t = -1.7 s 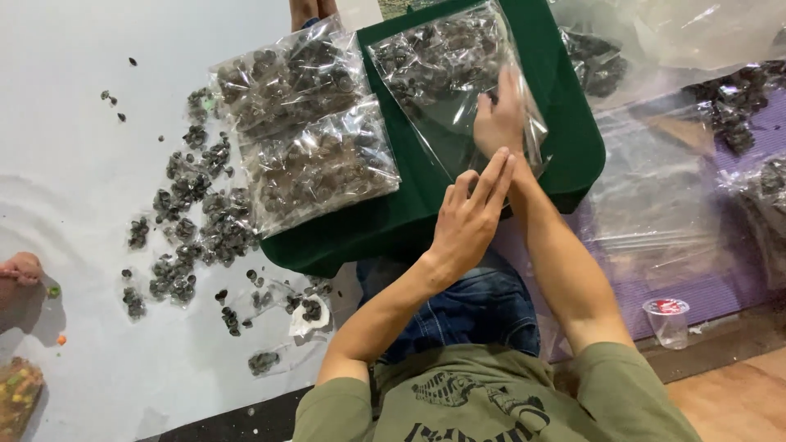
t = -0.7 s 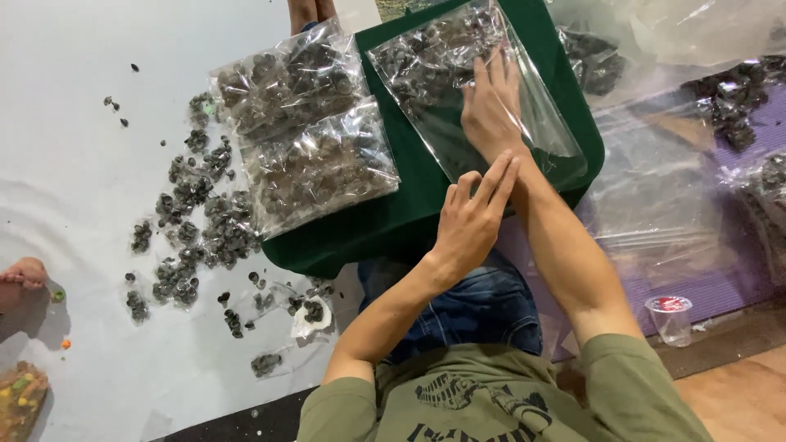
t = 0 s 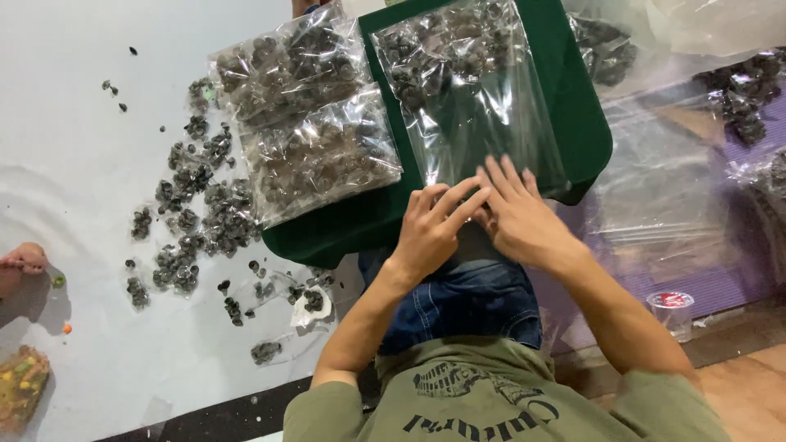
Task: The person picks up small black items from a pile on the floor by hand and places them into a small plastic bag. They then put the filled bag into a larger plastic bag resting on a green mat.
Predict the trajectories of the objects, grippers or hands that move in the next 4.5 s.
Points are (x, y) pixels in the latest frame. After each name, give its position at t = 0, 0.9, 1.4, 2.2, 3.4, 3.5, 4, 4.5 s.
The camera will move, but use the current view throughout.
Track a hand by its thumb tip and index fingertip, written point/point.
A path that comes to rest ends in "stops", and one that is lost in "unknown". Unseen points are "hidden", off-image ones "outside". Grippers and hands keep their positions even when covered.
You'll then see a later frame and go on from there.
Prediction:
large clear plastic bag filled with black items: (467, 92) (474, 110) (487, 133) (487, 146) (488, 123) (487, 121) (485, 124) (488, 128)
left hand: (454, 207)/(488, 187) (439, 221)/(441, 221) (448, 212)/(451, 189) (452, 203)/(456, 193) (512, 150)/(487, 109) (508, 144)/(484, 103) (505, 149)/(481, 108) (473, 121)/(442, 87)
right hand: (482, 215)/(482, 171) (569, 206)/(565, 202) (567, 217)/(561, 165) (580, 176)/(562, 173) (550, 118)/(564, 126) (549, 120)/(565, 122) (508, 123)/(504, 99) (511, 102)/(519, 72)

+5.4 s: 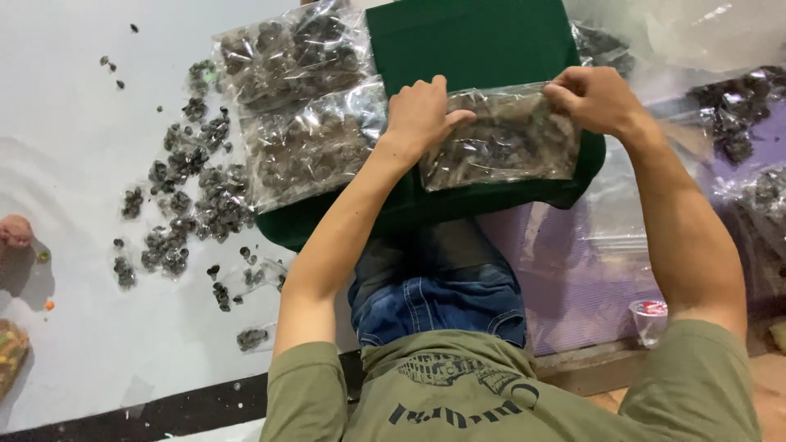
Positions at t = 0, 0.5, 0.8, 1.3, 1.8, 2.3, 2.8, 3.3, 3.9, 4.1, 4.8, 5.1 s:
large clear plastic bag filled with black items: (500, 138) (497, 135) (388, 149) (285, 138) (283, 131) (289, 143) (291, 141) (293, 140) (308, 144) stops
left hand: (475, 115)/(433, 101) (438, 107)/(420, 87) (309, 124)/(294, 100) (215, 114)/(193, 102) (281, 113)/(267, 81) (289, 121)/(278, 96) (290, 121)/(278, 97) (291, 121)/(278, 95) (421, 329)/(424, 318) (423, 318)/(423, 316) (418, 279)/(419, 270) (408, 274)/(408, 265)
right hand: (551, 94)/(553, 97) (570, 61)/(564, 74) (448, 67)/(445, 72) (329, 66)/(340, 64) (288, 124)/(281, 85) (298, 128)/(297, 95) (298, 128)/(297, 96) (298, 128)/(294, 90) (593, 194)/(582, 185) (599, 220)/(619, 216) (594, 236)/(603, 228) (594, 231)/(598, 231)

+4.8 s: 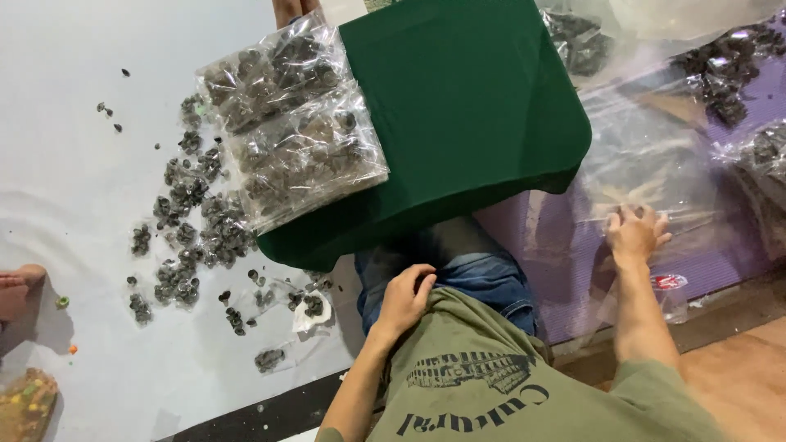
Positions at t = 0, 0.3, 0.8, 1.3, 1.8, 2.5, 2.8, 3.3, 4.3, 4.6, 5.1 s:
large empty clear plastic bag: (645, 166) (645, 168) (638, 169) (678, 188) (541, 219) (567, 250) (519, 207) (498, 151) (477, 95) (497, 96) (461, 119)
left hand: (431, 280)/(432, 271) (421, 276)/(420, 267) (420, 274)/(421, 266) (451, 280)/(454, 269) (474, 188)/(505, 151) (501, 245)/(507, 234) (530, 106)/(538, 77) unknown
right hand: (612, 214)/(620, 204) (611, 209)/(615, 208) (646, 190)/(645, 192) outside/(767, 195) (489, 313)/(495, 304) (662, 180)/(602, 167) (639, 192)/(642, 194) (610, 187)/(603, 188) (477, 248)/(466, 239) (473, 281)/(458, 269) (441, 294)/(428, 283)

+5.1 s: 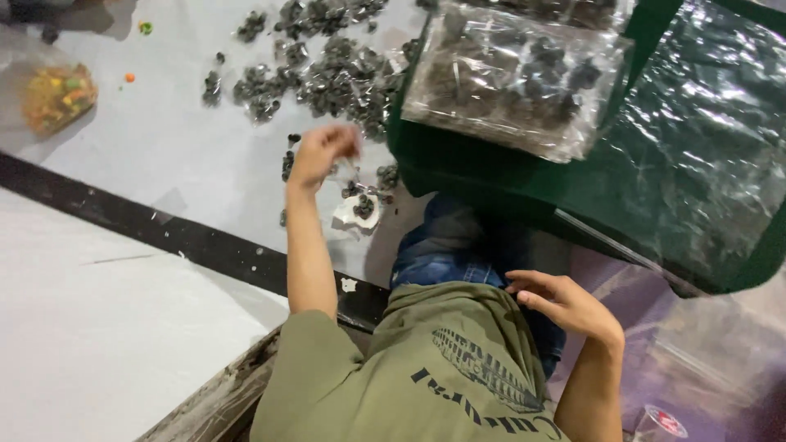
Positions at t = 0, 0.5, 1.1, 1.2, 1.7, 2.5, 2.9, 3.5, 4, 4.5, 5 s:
large empty clear plastic bag: (694, 147) (694, 147) (694, 147) (694, 147) (694, 147) (694, 147) (694, 147) (694, 147) (694, 147) (689, 167) (713, 153)
small clear packet of black items: hidden (338, 61) (333, 37) (327, 30) (486, 183) (608, 242) (599, 250) (574, 272) (589, 272) (632, 273) (624, 249)
left hand: (350, 143)/(355, 149) (345, 64)/(347, 52) (338, 29)/(345, 29) (328, 28)/(333, 21) (483, 164)/(484, 158) (589, 254)/(617, 238) (583, 253)/(613, 236) (563, 276)/(583, 264) (589, 276)/(588, 258) (604, 215)/(599, 208) (617, 212)/(618, 202)
right hand: (520, 294)/(507, 275) (497, 287)/(488, 268) (502, 296)/(490, 276) (501, 301)/(489, 279) (534, 254)/(543, 196) (627, 242)/(621, 243) (606, 257)/(626, 241) (570, 285)/(588, 269) (577, 283)/(595, 267) (645, 284)/(655, 273) (625, 255)/(638, 239)

